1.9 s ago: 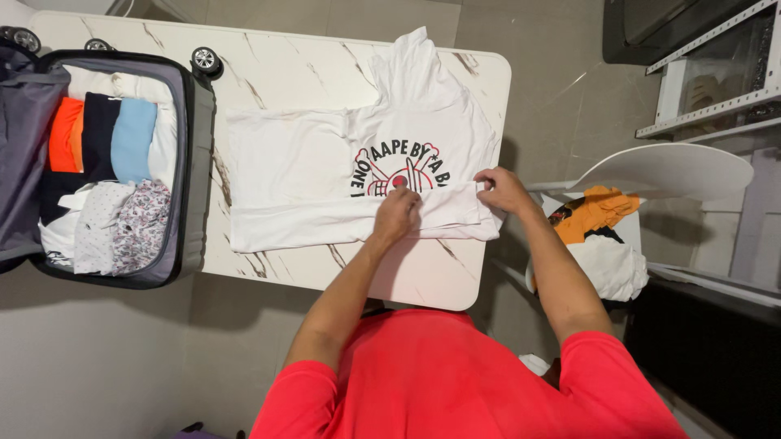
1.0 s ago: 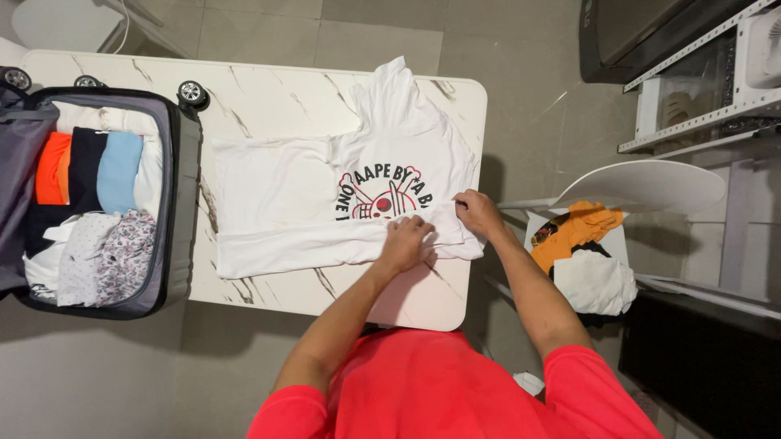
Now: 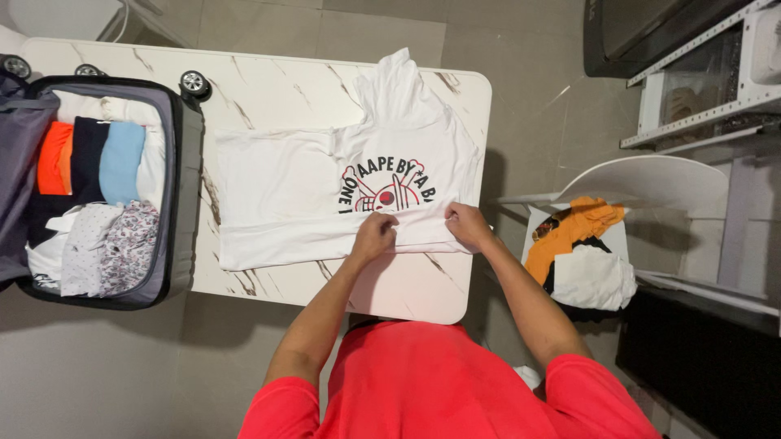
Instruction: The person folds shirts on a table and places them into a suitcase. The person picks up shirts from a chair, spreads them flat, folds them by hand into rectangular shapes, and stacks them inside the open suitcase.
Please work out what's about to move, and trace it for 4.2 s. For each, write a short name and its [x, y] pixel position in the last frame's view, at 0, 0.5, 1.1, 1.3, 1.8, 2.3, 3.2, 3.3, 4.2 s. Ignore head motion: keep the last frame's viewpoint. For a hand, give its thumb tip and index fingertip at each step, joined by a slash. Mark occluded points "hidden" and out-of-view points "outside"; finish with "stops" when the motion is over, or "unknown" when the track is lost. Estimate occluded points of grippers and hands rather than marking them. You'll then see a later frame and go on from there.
white T-shirt with red and black AAPE print: [354, 185] [349, 191] [354, 181] [354, 181] [346, 181] [345, 174] [344, 166] [332, 167] [352, 212]
left hand: [390, 230]/[394, 223] [274, 258]/[242, 241] [234, 241]/[218, 217] [231, 236]/[220, 209] [228, 238]/[221, 228] [273, 240]/[254, 216] [222, 121]/[229, 116] [213, 126]/[218, 121] [223, 195]/[216, 193]
right hand: [446, 223]/[446, 218] [486, 234]/[488, 221] [450, 200]/[451, 185] [461, 199]/[467, 193] [456, 192]/[457, 186] [412, 209]/[417, 192] [417, 48]/[426, 36] [408, 45]/[415, 42] [466, 223]/[477, 215]

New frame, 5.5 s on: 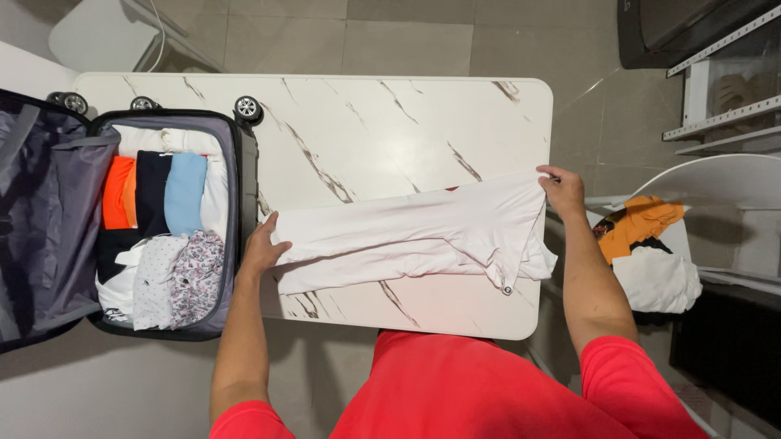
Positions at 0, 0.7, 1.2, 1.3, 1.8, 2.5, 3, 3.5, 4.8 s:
white T-shirt with red and black AAPE print: [412, 239] [413, 238] [426, 244] [429, 242] [436, 243] [440, 238] [407, 235] [392, 238] [424, 257]
left hand: [289, 244]/[274, 212] [287, 250]/[265, 212] [490, 284]/[499, 249] [500, 269]/[506, 248] [486, 242]/[489, 236] [320, 254]/[292, 247] [295, 262]/[288, 248] [283, 255]/[272, 246] [442, 299]/[429, 243]
right hand: [540, 181]/[539, 171] [558, 180]/[561, 169] [500, 310]/[519, 287] [501, 306]/[517, 285] [550, 243]/[549, 235] [480, 233]/[485, 214] [396, 252]/[400, 225] [345, 264]/[344, 243] [433, 262]/[426, 238]

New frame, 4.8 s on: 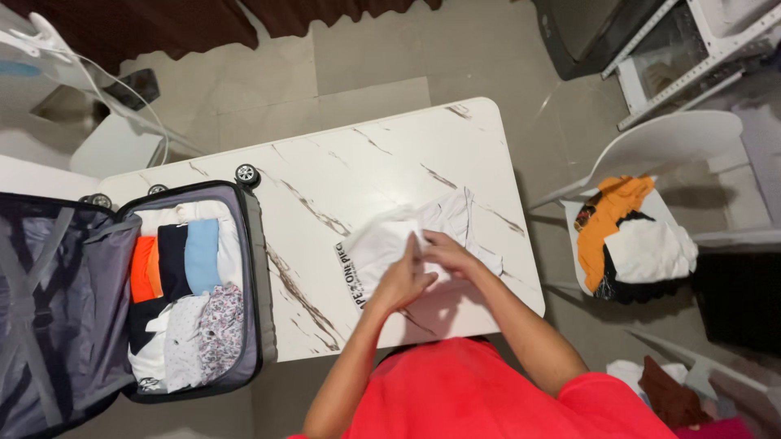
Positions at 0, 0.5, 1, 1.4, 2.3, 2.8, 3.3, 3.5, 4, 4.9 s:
left hand: [432, 278]/[408, 233] [400, 264]/[386, 238] [363, 241]/[356, 225] [373, 310]/[360, 294] [370, 298]/[375, 290] [378, 275]/[370, 268] [396, 281]/[395, 271] [401, 282]/[400, 270] [404, 274]/[400, 272] [386, 297]/[394, 270]
right hand: [420, 254]/[410, 237] [453, 242]/[450, 217] [454, 241]/[456, 214] [400, 246]/[402, 219] [425, 295]/[424, 291] [436, 278]/[438, 269] [435, 278]/[439, 261] [414, 300]/[414, 293] [412, 305]/[407, 297] [418, 313]/[422, 277]

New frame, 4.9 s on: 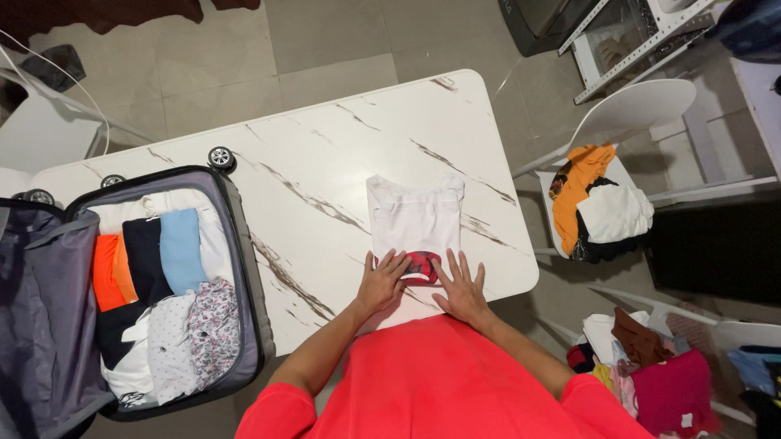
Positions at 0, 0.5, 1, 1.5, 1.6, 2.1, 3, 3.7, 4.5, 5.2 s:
white T-shirt with red and black AAPE print: [416, 230] [412, 229] [411, 243] [413, 251] [416, 254] [412, 256] [414, 241] [412, 237] [393, 245] [130, 299]
left hand: [402, 285]/[409, 257] [393, 241]/[377, 241] [400, 290]/[386, 278] [406, 314]/[400, 304] [404, 307]/[400, 301] [403, 292]/[393, 282] [397, 258]/[382, 257] [399, 269]/[398, 249] [378, 241]/[357, 235] [145, 314]/[134, 314]
right hand: [436, 298]/[436, 261] [446, 243]/[452, 248] [448, 289]/[454, 277] [450, 310]/[449, 304] [451, 306]/[452, 299] [444, 321]/[433, 293] [447, 260]/[447, 257] [441, 263]/[429, 246] [422, 210]/[428, 199] [136, 233]/[122, 224]

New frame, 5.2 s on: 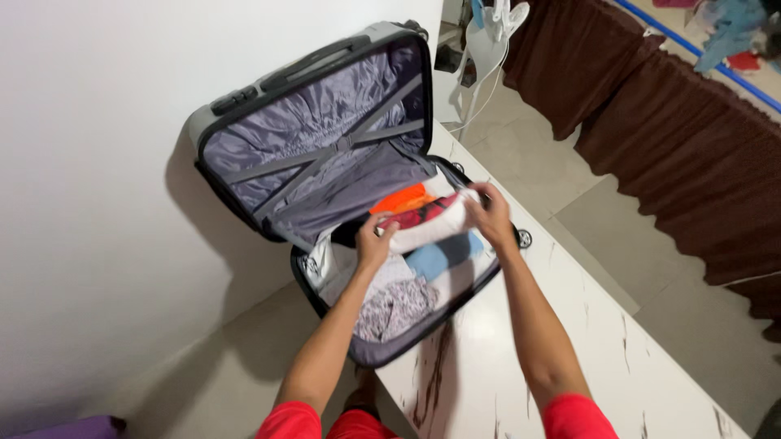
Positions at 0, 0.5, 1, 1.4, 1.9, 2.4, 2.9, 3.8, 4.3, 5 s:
white T-shirt with red and black AAPE print: [427, 222] [407, 188] [402, 187] [415, 183] [408, 185] [408, 185] [425, 161] [445, 180] hidden hidden
left hand: [399, 227]/[395, 218] [382, 200]/[381, 194] [383, 209]/[381, 201] [408, 184]/[411, 178] [393, 175]/[397, 146] [400, 149]/[402, 132] [387, 158]/[391, 155] [441, 190]/[440, 176] unknown
right hand: [468, 202]/[471, 190] [439, 164]/[447, 155] [424, 167]/[440, 159] [411, 202]/[430, 173] [395, 197]/[428, 172] [395, 197]/[424, 171] [468, 244]/[482, 234] [510, 414]/[516, 412] outside outside

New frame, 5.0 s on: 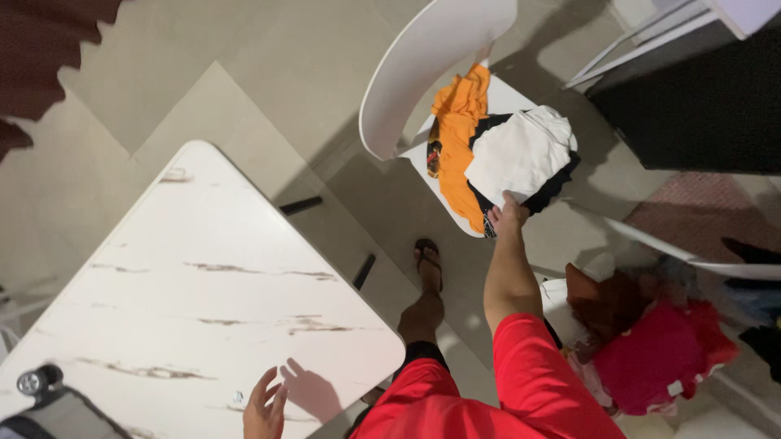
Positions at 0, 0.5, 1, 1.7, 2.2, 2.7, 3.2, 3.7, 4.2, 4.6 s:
white T-shirt with green collar trim: [519, 156] [472, 177] [154, 383] outside outside outside outside outside [143, 361] [151, 335]
left hand: [284, 387]/[273, 370] [312, 378]/[315, 361] [165, 379]/[188, 346] outside outside outside outside outside [187, 401]/[178, 390] [140, 420]/[117, 423]
right hand: [505, 191]/[516, 200] [500, 179]/[490, 157] [203, 412]/[210, 348] [223, 376]/[230, 365] outside outside outside outside [264, 292]/[284, 283] [300, 326]/[308, 317]

